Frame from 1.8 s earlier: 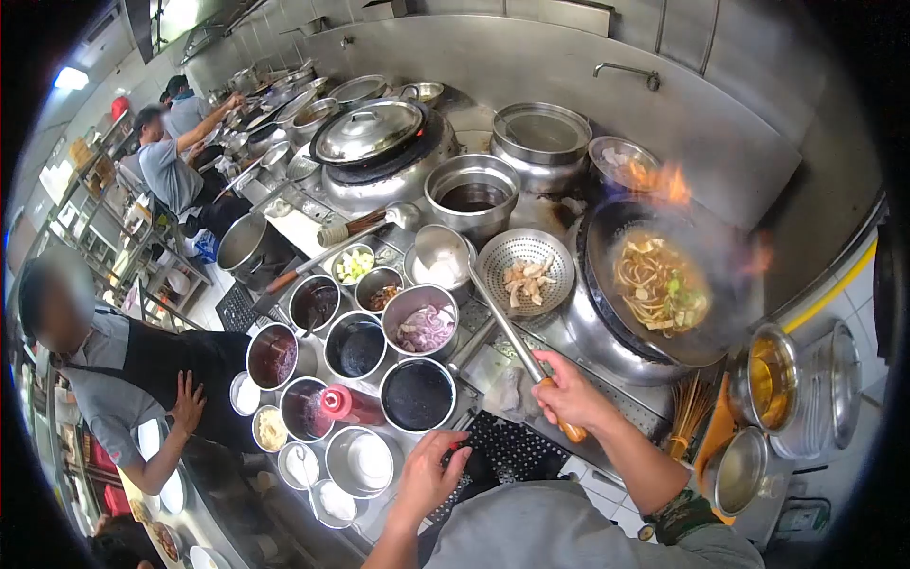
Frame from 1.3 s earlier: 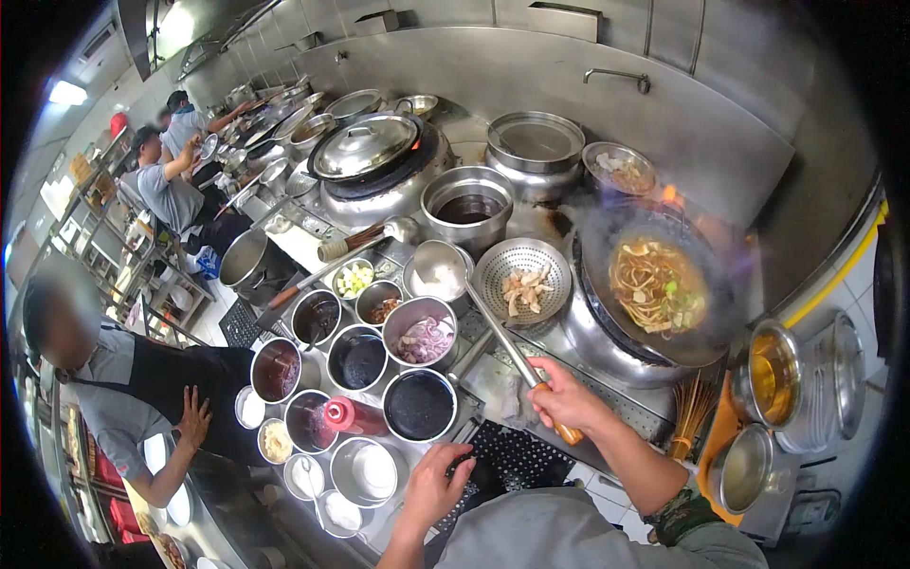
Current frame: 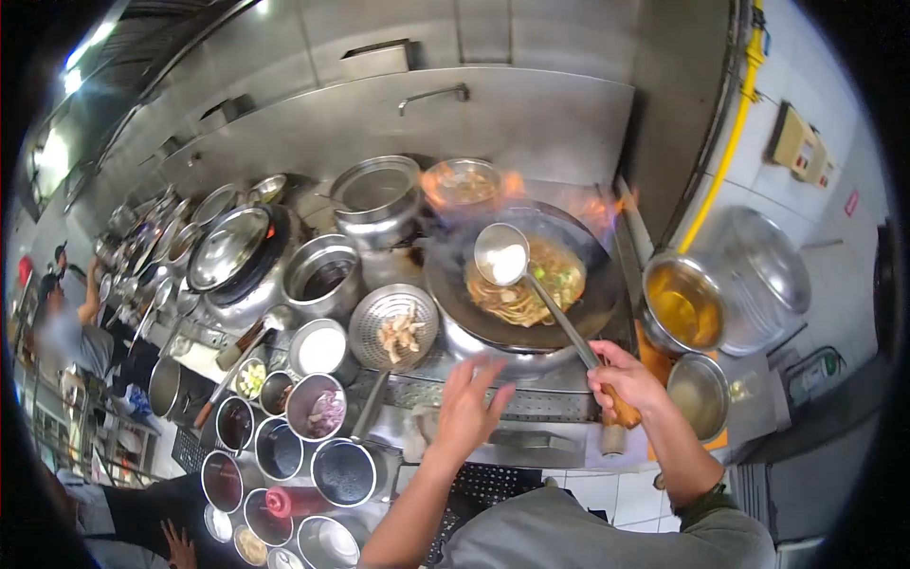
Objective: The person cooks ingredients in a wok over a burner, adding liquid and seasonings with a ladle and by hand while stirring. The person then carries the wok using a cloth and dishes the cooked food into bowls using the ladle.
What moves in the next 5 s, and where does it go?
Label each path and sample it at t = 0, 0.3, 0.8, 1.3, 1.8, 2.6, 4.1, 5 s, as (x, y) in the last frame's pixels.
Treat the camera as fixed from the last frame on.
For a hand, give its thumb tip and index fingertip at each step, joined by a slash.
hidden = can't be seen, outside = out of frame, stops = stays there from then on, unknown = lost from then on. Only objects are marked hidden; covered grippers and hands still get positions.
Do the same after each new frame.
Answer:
long steel ladle with wooden handle: (549, 303) (571, 306) (594, 315) (577, 305) (593, 326) (599, 317) (350, 376) (579, 307)
left hand: (510, 385)/(502, 363) (551, 361)/(538, 359) (552, 363)/(537, 363) (554, 364)/(539, 364) (548, 362)/(535, 360) stops
right hand: (594, 372)/(585, 347) (607, 374)/(605, 347) (627, 387)/(621, 360) (604, 373)/(603, 346) (625, 386)/(619, 362) (632, 387)/(629, 357) (391, 415)/(385, 393) (608, 374)/(607, 345)

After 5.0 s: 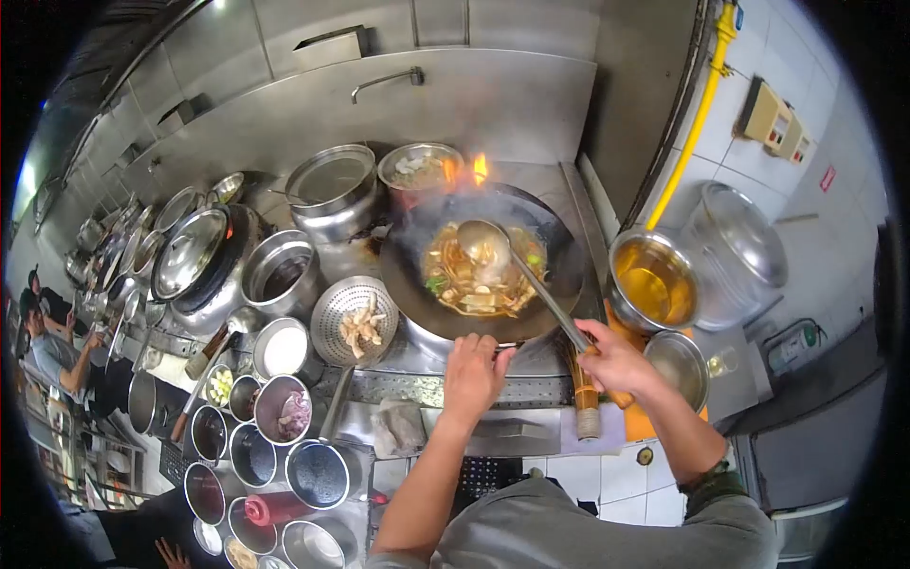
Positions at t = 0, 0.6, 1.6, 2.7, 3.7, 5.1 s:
long steel ladle with wooden handle: (540, 290) (552, 304) (564, 315) (561, 299) (566, 311) (566, 309)
right hand: (576, 360)/(574, 329) (593, 372)/(583, 343) (601, 379)/(594, 350) (594, 368)/(591, 339) (623, 390)/(612, 353) (616, 375)/(605, 338)

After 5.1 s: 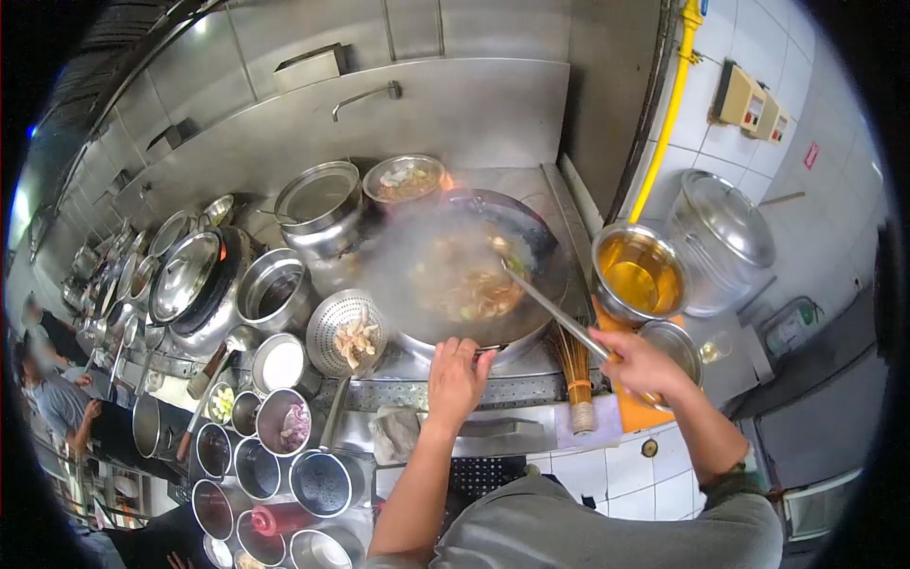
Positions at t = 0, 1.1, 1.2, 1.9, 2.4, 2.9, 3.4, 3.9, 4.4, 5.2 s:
long steel ladle with wooden handle: (547, 306) (528, 288) (523, 296) (543, 295) (526, 274) (528, 279) (543, 300) (531, 288) (535, 294) (515, 273)
left hand: (491, 356)/(477, 355) (478, 369)/(463, 339) (473, 408)/(461, 381) (446, 467)/(439, 457) (454, 473)/(447, 464) (497, 346)/(486, 326) (498, 350)/(488, 351) (499, 350)/(488, 348) (499, 340)/(488, 342) (500, 476)/(489, 464)
right hand: (602, 367)/(589, 332) (571, 357)/(562, 327) (576, 357)/(565, 328) (589, 353)/(578, 328) (569, 337)/(563, 307) (578, 345)/(569, 314) (605, 354)/(590, 324) (569, 346)/(562, 313) (594, 355)/(585, 324) (572, 337)/(563, 308)

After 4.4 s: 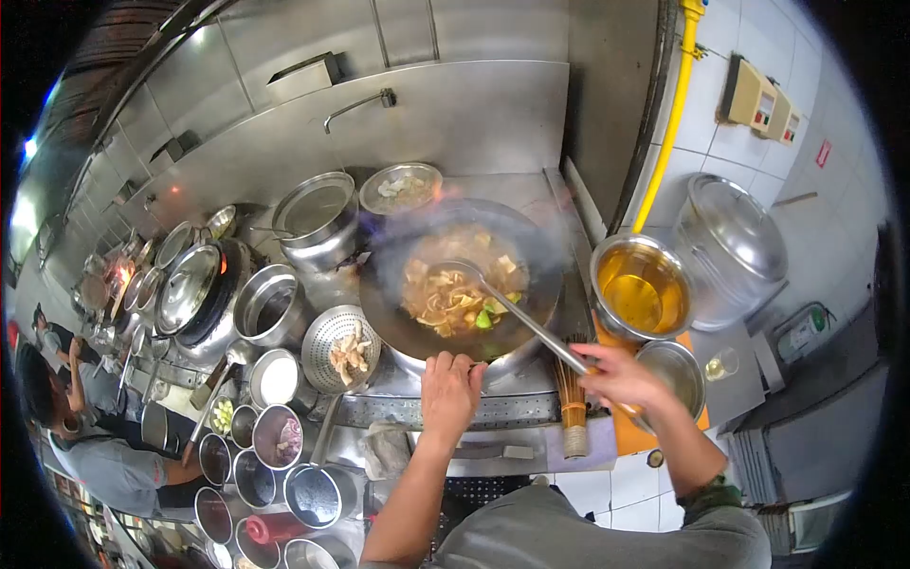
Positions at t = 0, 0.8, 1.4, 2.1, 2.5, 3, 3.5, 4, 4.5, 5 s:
long steel ladle with wooden handle: (523, 317) (503, 295) (514, 318) (540, 303) (502, 323) (342, 202) (331, 219) (225, 441) hidden hidden
left hand: (482, 366)/(471, 368) (495, 492)/(485, 479) (513, 486)/(504, 468) (458, 523)/(428, 507) (432, 555)/(409, 542) (390, 549)/(374, 535) outside outside outside outside
right hand: (583, 383)/(576, 349) (561, 364)/(554, 331) (580, 386)/(568, 349) (604, 374)/(594, 336) (564, 401)/(558, 360) (378, 244)/(372, 228) (367, 237)/(363, 233) (406, 221)/(401, 222) outside unknown

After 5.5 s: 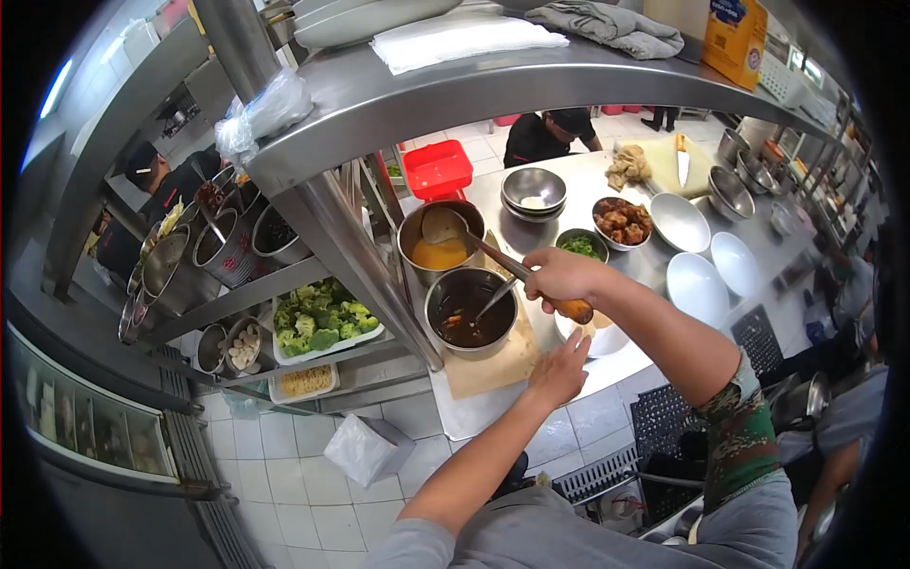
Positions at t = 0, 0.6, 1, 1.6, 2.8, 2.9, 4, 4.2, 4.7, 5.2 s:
long steel ladle with wooden handle: (498, 256) (511, 257) (506, 265) (469, 302) hidden hidden hidden hidden hidden hidden
left hand: (584, 374)/(585, 341) (580, 388)/(583, 366) (551, 449)/(556, 421) (394, 521)/(391, 504) outside outside unknown
right hand: (530, 292)/(523, 281) (560, 279)/(561, 280) (550, 301)/(546, 300) (512, 321)/(503, 314) unknown

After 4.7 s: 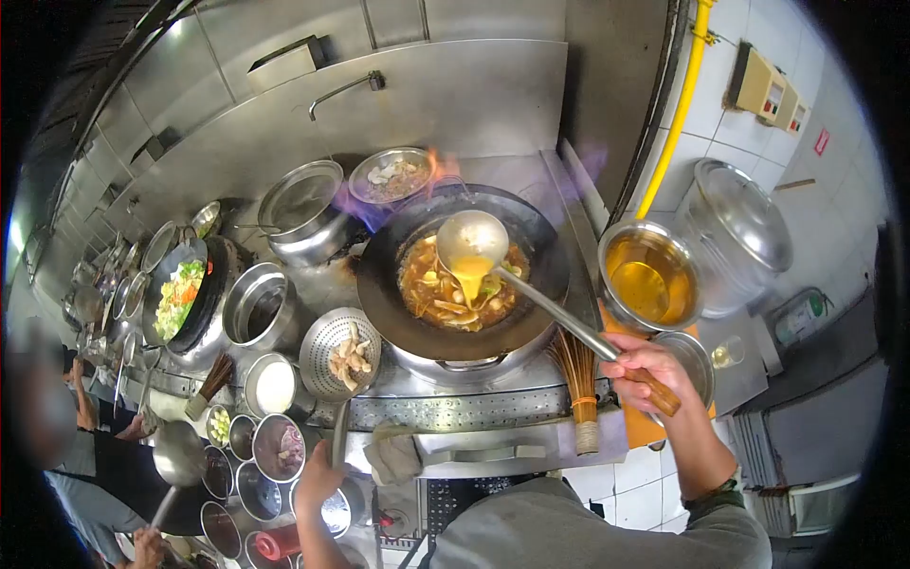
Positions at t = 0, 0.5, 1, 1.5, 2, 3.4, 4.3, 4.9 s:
long steel ladle with wooden handle: (543, 302) (556, 281) (578, 269) (522, 301) (543, 269) (602, 310) (634, 319) (537, 279)
perforated steel strainer with handle: (341, 353) (343, 354) (319, 359) (332, 322) (379, 271) (316, 346) (340, 354) (340, 354)
left hand: (336, 465)/(320, 437) (358, 441)/(363, 438) (360, 497)/(355, 479) (363, 485)/(357, 462) (383, 414)/(377, 405) (330, 457)/(331, 452) (384, 451)/(357, 419) (436, 468)/(417, 440)
right hand: (630, 361)/(601, 340) (618, 350)/(603, 317) (627, 349)/(619, 312) (597, 367)/(573, 338) (603, 358)/(594, 314) (646, 393)/(635, 363) (680, 423)/(667, 384) (575, 371)/(567, 331)

